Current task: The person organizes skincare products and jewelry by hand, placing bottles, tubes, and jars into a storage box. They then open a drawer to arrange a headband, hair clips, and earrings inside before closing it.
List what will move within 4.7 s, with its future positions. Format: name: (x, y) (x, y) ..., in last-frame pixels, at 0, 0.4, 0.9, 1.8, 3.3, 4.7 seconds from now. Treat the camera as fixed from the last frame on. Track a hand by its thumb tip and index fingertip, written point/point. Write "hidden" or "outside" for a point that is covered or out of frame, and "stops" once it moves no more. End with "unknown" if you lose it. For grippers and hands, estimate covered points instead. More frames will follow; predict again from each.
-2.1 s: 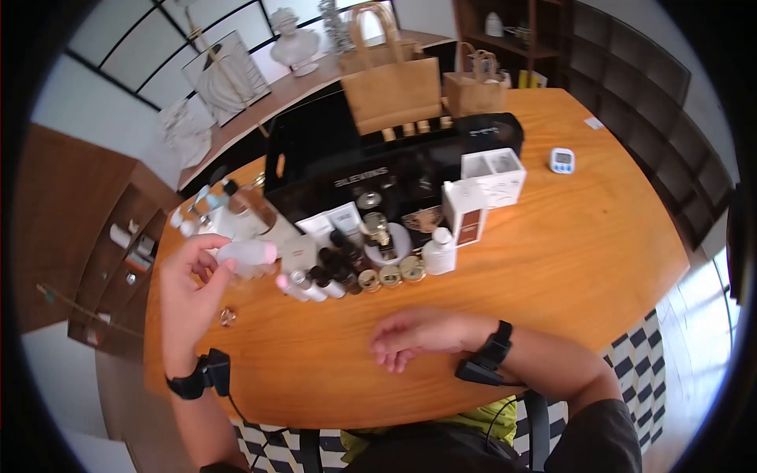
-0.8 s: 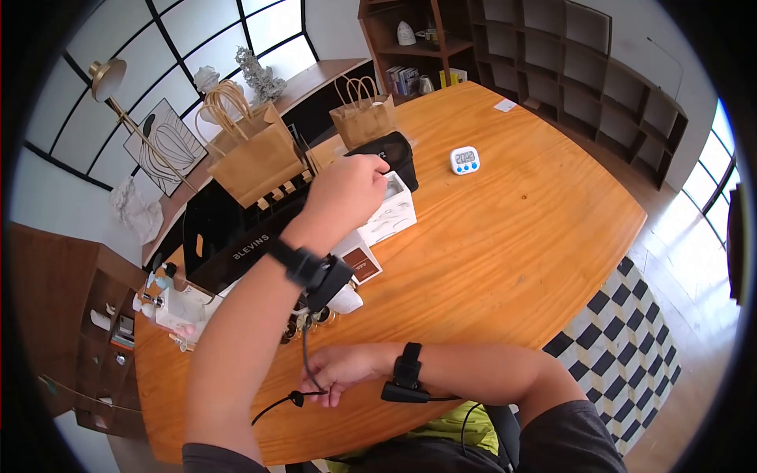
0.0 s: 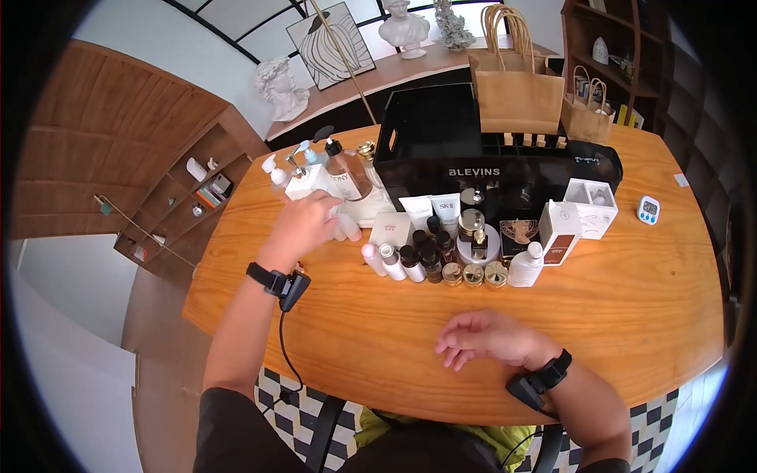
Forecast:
frosted squeeze bottle with pink cap: (332, 216) (342, 225) (383, 167) (613, 173) (644, 183) (599, 191)
left hand: (333, 216)/(337, 204) (341, 224)/(343, 217) (351, 165)/(362, 150) (610, 164)/(603, 148) (641, 183)/(632, 169) (581, 340)/(580, 331)
right hand: (450, 339)/(440, 342) (452, 339)/(441, 344) (452, 340)/(441, 345) (454, 346)/(447, 348) (610, 264)/(584, 262) (620, 208)/(606, 185)

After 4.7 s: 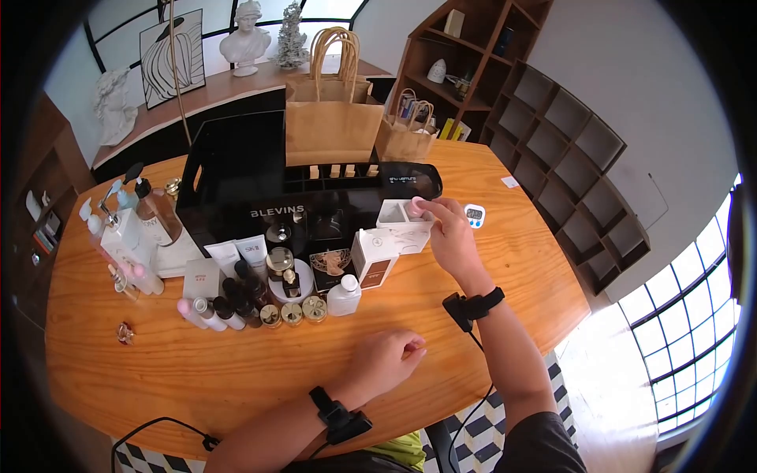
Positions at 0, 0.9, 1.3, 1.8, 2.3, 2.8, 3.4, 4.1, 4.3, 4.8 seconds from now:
left hand: (423, 350)/(419, 342) (394, 381)/(393, 367) (279, 388)/(278, 376) (162, 312)/(168, 333) (173, 312)/(174, 317) (189, 320)/(175, 302) (197, 323)/(185, 305) (198, 322)/(180, 301) (203, 323)/(188, 306) (205, 324)/(190, 305)
right hand: (441, 223)/(425, 203) (392, 328)/(389, 331) (301, 383)/(303, 391) (290, 377)/(281, 384) stops

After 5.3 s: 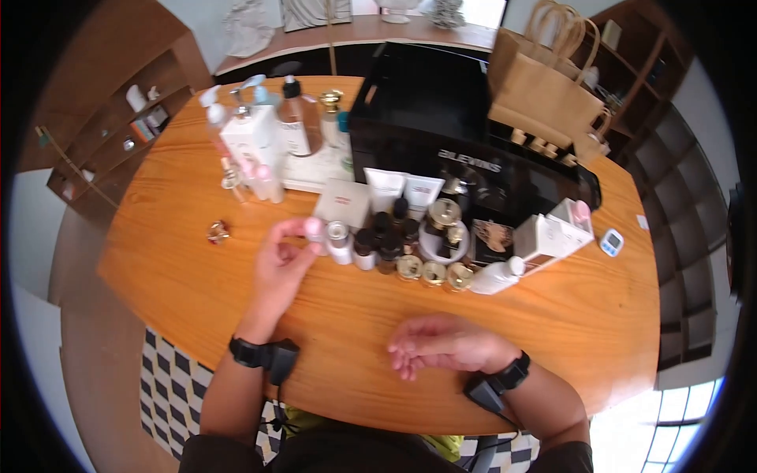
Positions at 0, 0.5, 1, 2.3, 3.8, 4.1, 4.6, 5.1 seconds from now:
white lotion bottle: (496, 277) (496, 277) (496, 277) (573, 203) (562, 211) stops
left hand: (321, 248)/(311, 225) (324, 254)/(315, 226) (306, 258)/(309, 226) (313, 251)/(310, 223) (324, 253)/(315, 226) stops
right hand: (409, 344)/(392, 348) (408, 351)/(392, 350) (525, 285)/(530, 249) (591, 200)/(596, 190) (394, 353)/(376, 356) (394, 355)/(375, 356) unknown

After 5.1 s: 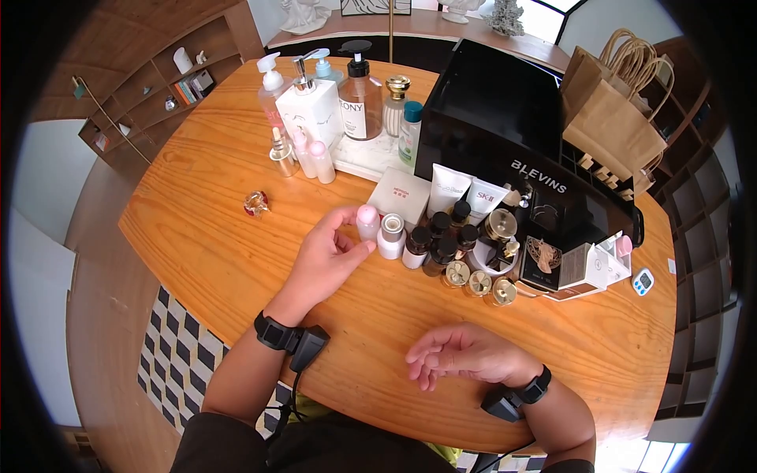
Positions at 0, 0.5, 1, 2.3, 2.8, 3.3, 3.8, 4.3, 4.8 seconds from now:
small clear spray bottle with pink nozzle: (305, 154) (305, 154) (305, 154) (301, 153) (361, 125) (388, 121) (384, 123) (381, 117) (381, 117)

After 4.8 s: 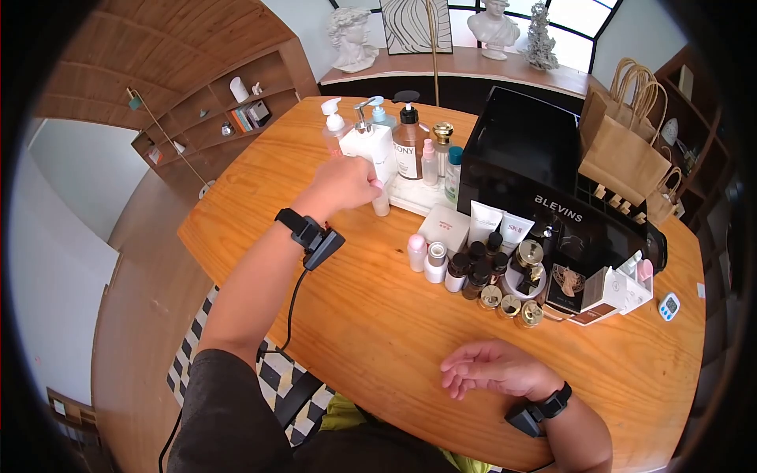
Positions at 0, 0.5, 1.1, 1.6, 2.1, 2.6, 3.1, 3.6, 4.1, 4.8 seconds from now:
small frosted bottle with round pink cap: (380, 197) (424, 175) (438, 169) (436, 176) (444, 169) (441, 171) (441, 171) (439, 170) (439, 176) (432, 166)
left hand: (376, 190)/(368, 186) (420, 167)/(410, 164) (439, 165)/(426, 165) (432, 186)/(421, 189) (440, 184)/(429, 156) (408, 194)/(410, 193) (402, 232)/(407, 235) (400, 226)/(406, 230) stops

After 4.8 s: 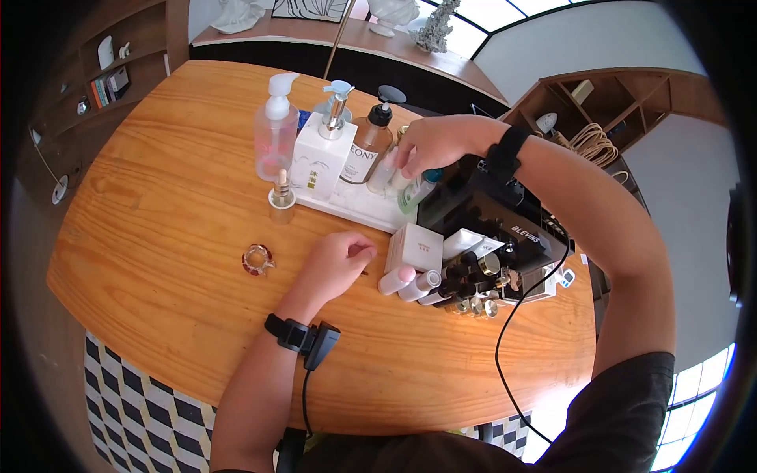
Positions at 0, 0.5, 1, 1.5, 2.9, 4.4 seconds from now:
small frosted bottle with round pink cap: (399, 177) (383, 186) (363, 181) stops
green bottle with teal cap: (414, 193) (414, 193) (414, 193) (414, 193) (417, 172) (414, 165)
right hand: (410, 180)/(407, 172) (387, 184)/(389, 180) (363, 185)/(368, 172) (397, 158)/(419, 161) (432, 165)/(442, 145) (428, 156)/(438, 145)

